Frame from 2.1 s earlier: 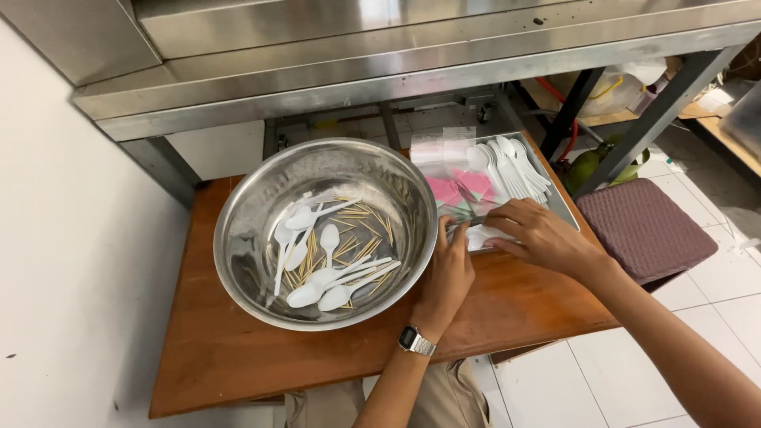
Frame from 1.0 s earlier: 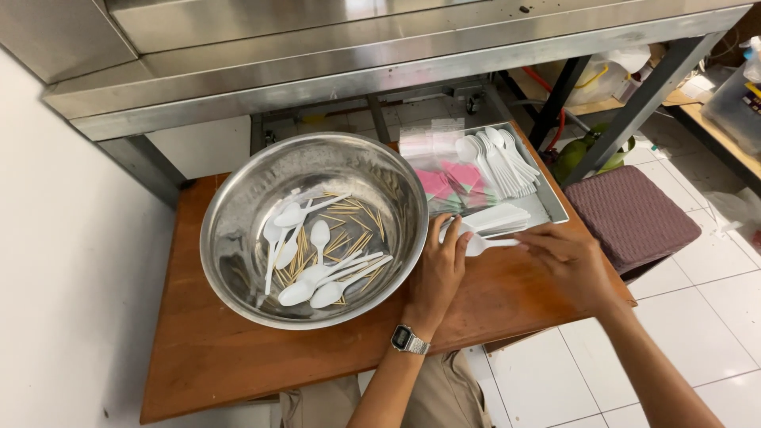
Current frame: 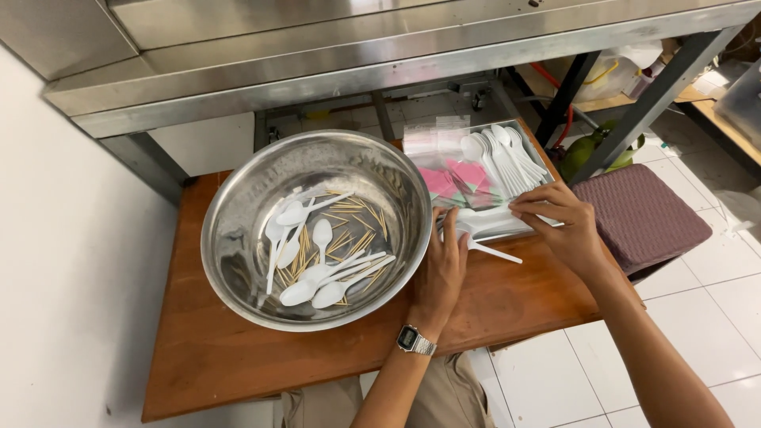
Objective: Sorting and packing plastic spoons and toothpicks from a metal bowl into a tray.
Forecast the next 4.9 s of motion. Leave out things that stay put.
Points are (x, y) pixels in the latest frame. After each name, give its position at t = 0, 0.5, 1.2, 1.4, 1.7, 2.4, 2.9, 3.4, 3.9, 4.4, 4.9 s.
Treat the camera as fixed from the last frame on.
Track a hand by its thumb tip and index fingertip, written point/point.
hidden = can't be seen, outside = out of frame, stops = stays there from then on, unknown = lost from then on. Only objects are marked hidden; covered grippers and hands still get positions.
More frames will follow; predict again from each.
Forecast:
white plastic spoon: (490, 251) (490, 251) (485, 244) (490, 241) (488, 237) (516, 198) (478, 205) (480, 214) hidden hidden hidden
left hand: (466, 233)/(454, 205) (467, 235)/(463, 213) (471, 234)/(460, 215) (479, 236)/(461, 216) (478, 240)/(460, 218) (464, 242)/(463, 223) (467, 241)/(452, 206) (472, 244)/(460, 211) (475, 244)/(466, 215) (341, 287)/(326, 289) (294, 188)/(286, 199)
right hand: (517, 212)/(511, 208) (507, 222)/(501, 216) (501, 249)/(504, 247) (513, 244)/(514, 243) (525, 239)/(523, 238) (545, 225)/(542, 213) (508, 206)/(498, 202) (497, 213)/(487, 208) (586, 177)/(565, 185) (594, 194)/(583, 188) (325, 285)/(318, 263)

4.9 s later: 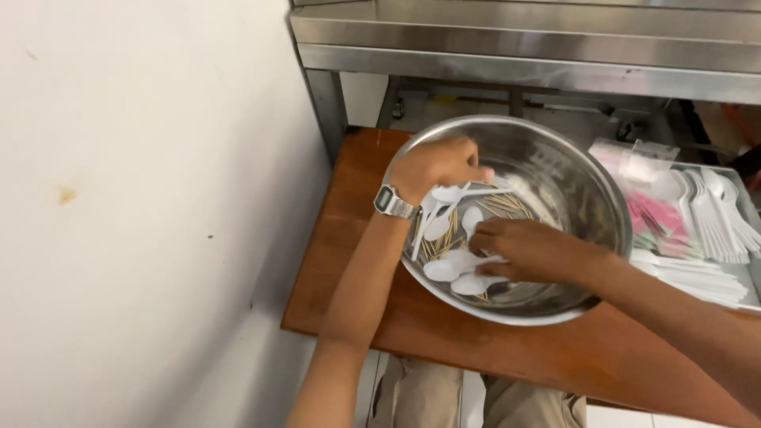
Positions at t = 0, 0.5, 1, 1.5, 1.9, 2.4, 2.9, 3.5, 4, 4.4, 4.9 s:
white plastic spoon: (453, 269) (465, 229) (493, 183) (492, 152) (477, 111) (465, 147) (475, 113) (505, 111) (486, 126) hidden hidden
white plastic spoon: hidden (482, 244) (482, 244) (482, 244) (482, 244) (456, 260) (496, 161) (544, 101) (502, 116) hidden hidden
bunch of white plastic spoons: hidden hidden hidden hidden hidden hidden hidden hidden hidden (477, 100) (473, 117)
left hand: (486, 173)/(464, 179) (478, 160)/(465, 154) (496, 174)/(472, 179) (484, 170)/(486, 163) (484, 84)/(486, 90) (482, 128)/(492, 131) (488, 65)/(510, 96) (519, 69)/(545, 100) (513, 83)/(521, 109) (478, 109)/(496, 101) (486, 110)/(489, 122)
right hand: (480, 278)/(477, 253) (488, 245)/(481, 238) (507, 199)/(509, 194) (495, 183)/(483, 159) (494, 179)/(504, 202) (469, 266)/(462, 253) (495, 185)/(487, 161) (531, 122)/(530, 107) (503, 149)/(500, 143) (483, 210)/(487, 208) (454, 199)/(452, 185)

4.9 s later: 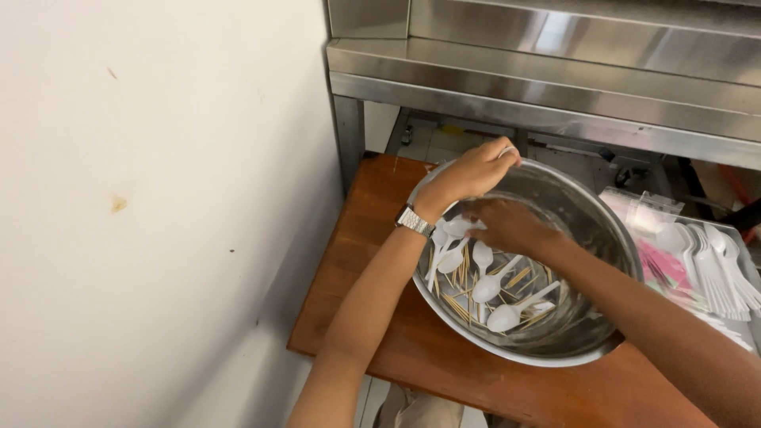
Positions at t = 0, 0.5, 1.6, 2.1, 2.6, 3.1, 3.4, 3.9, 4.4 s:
white plastic spoon: (464, 226) (527, 201) (557, 182) (531, 192) hidden hidden hidden hidden hidden
white plastic spoon: (454, 254) (454, 254) (454, 254) (454, 254) (454, 254) (454, 254) (454, 254) (463, 251) (537, 160)
bunch of white plastic spoons: (497, 159) (492, 148) (535, 163) (528, 193) (509, 190) (486, 154) (487, 145) stops
left hand: (512, 155)/(511, 165) (507, 112)/(527, 110) (556, 145)/(567, 134) (552, 155)/(555, 156) (548, 180)/(555, 177) (503, 136)/(506, 145) (501, 127)/(516, 147) (507, 130)/(515, 150) (498, 107)/(519, 112)
right hand: (468, 234)/(467, 219) (525, 196)/(515, 193) (578, 152)/(578, 144) (547, 163)/(558, 147) (542, 173)/(543, 160) (492, 246)/(498, 241) (479, 242)/(474, 224) (476, 250)/(470, 241) (546, 185)/(550, 155)

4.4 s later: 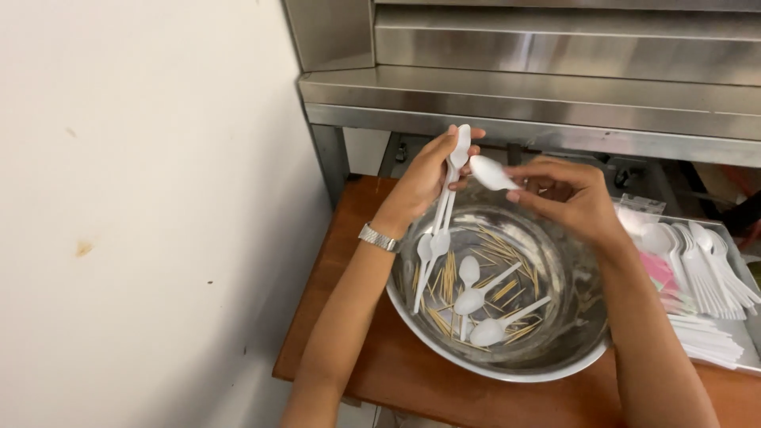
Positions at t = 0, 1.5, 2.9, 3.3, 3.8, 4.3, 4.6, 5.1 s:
white plastic spoon: (478, 294) (474, 298) (494, 208) (477, 202) hidden hidden hidden hidden
white plastic spoon: (436, 251) (436, 251) (436, 251) (436, 251) (436, 251) (437, 253) (445, 267) (454, 274)
bunch of white plastic spoons: (454, 166) (450, 173) (474, 195) (468, 208) (458, 176) (452, 184) stops
left hand: (457, 129)/(481, 131) (456, 132)/(472, 129) (507, 156)/(512, 156) (500, 170)/(514, 171) (468, 131)/(490, 142) (464, 135)/(484, 144) (464, 139)/(484, 145) (463, 144)/(481, 144)
right hand: (510, 200)/(509, 171) (485, 319)/(469, 289) (510, 180)/(511, 171) (500, 180)/(517, 176) (454, 241)/(454, 228) (437, 259)/(438, 235) (452, 248)/(446, 231) (450, 264)/(451, 257)

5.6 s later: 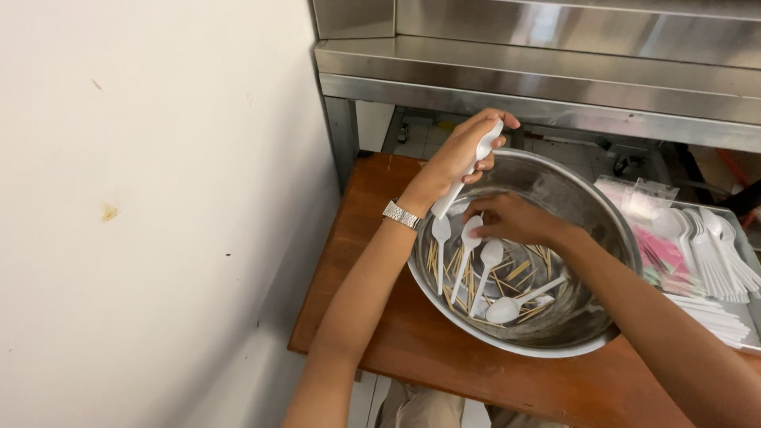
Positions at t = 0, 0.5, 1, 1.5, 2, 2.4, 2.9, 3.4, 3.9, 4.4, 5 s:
white plastic spoon: (441, 240) (441, 240) (440, 239) (461, 243) (522, 186) (515, 178) hidden hidden hidden hidden hidden
white plastic spoon: (470, 243) (472, 247) (480, 251) (480, 251) (480, 251) (480, 251) (480, 251) (480, 251) (480, 251) (482, 250) (491, 224)
bunch of white plastic spoons: (474, 160) (474, 158) (472, 158) (477, 150) (490, 153) (502, 165) (498, 167) (498, 169) (486, 156) (481, 172) (481, 169)
left hand: (495, 122)/(516, 123) (512, 124)/(518, 118) (493, 111)/(511, 110) (492, 101)/(513, 104) (512, 112)/(522, 141) (525, 127)/(540, 139) (521, 133)/(531, 146) (526, 126)/(531, 152) (516, 140)/(519, 136) (507, 130)/(525, 129) (509, 131)/(525, 126)
right hand: (472, 232)/(463, 225) (483, 217)/(469, 220) (437, 236)/(458, 229) (455, 224)/(453, 218) (546, 168)/(545, 158) (546, 151)/(544, 143) (609, 187)/(616, 207) (689, 256)/(690, 275) (529, 235)/(533, 235) (475, 253)/(478, 226) (491, 222)/(493, 223)

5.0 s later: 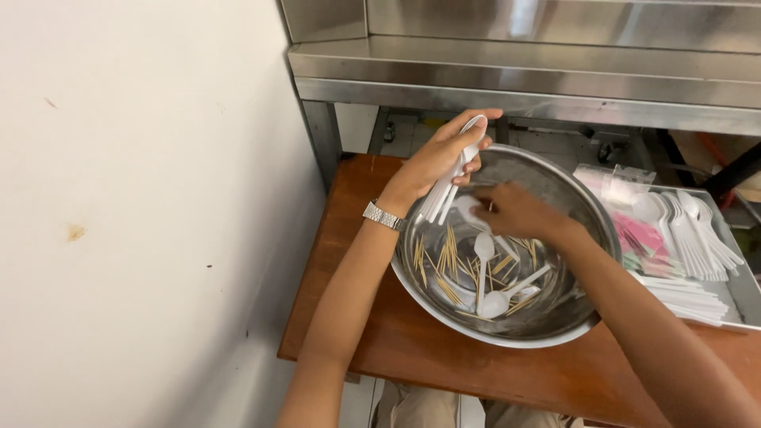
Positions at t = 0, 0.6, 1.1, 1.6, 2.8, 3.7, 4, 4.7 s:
white plastic spoon: (476, 216) (509, 182) (485, 184) hidden hidden hidden hidden hidden
white plastic spoon: (484, 258) (484, 258) (484, 258) (484, 258) (506, 181) (494, 195) (491, 190) (489, 186)
bunch of white plastic spoons: (459, 163) (471, 173) (478, 189) (460, 172) (470, 166) (470, 192) (465, 195) (476, 180)
left hand: (483, 124)/(498, 118) (494, 129)/(508, 144) (511, 143)/(528, 156) (490, 119)/(495, 133) (492, 116)/(508, 133) (509, 149)/(519, 159) (512, 152)/(529, 160) (506, 135)/(514, 154)
right hand: (474, 215)/(477, 215) (519, 147)/(516, 143) (513, 153)/(520, 153) (488, 223)/(501, 227) (522, 160)/(530, 141) (507, 165)/(526, 133) (510, 159)/(517, 149) (511, 164)/(513, 155)

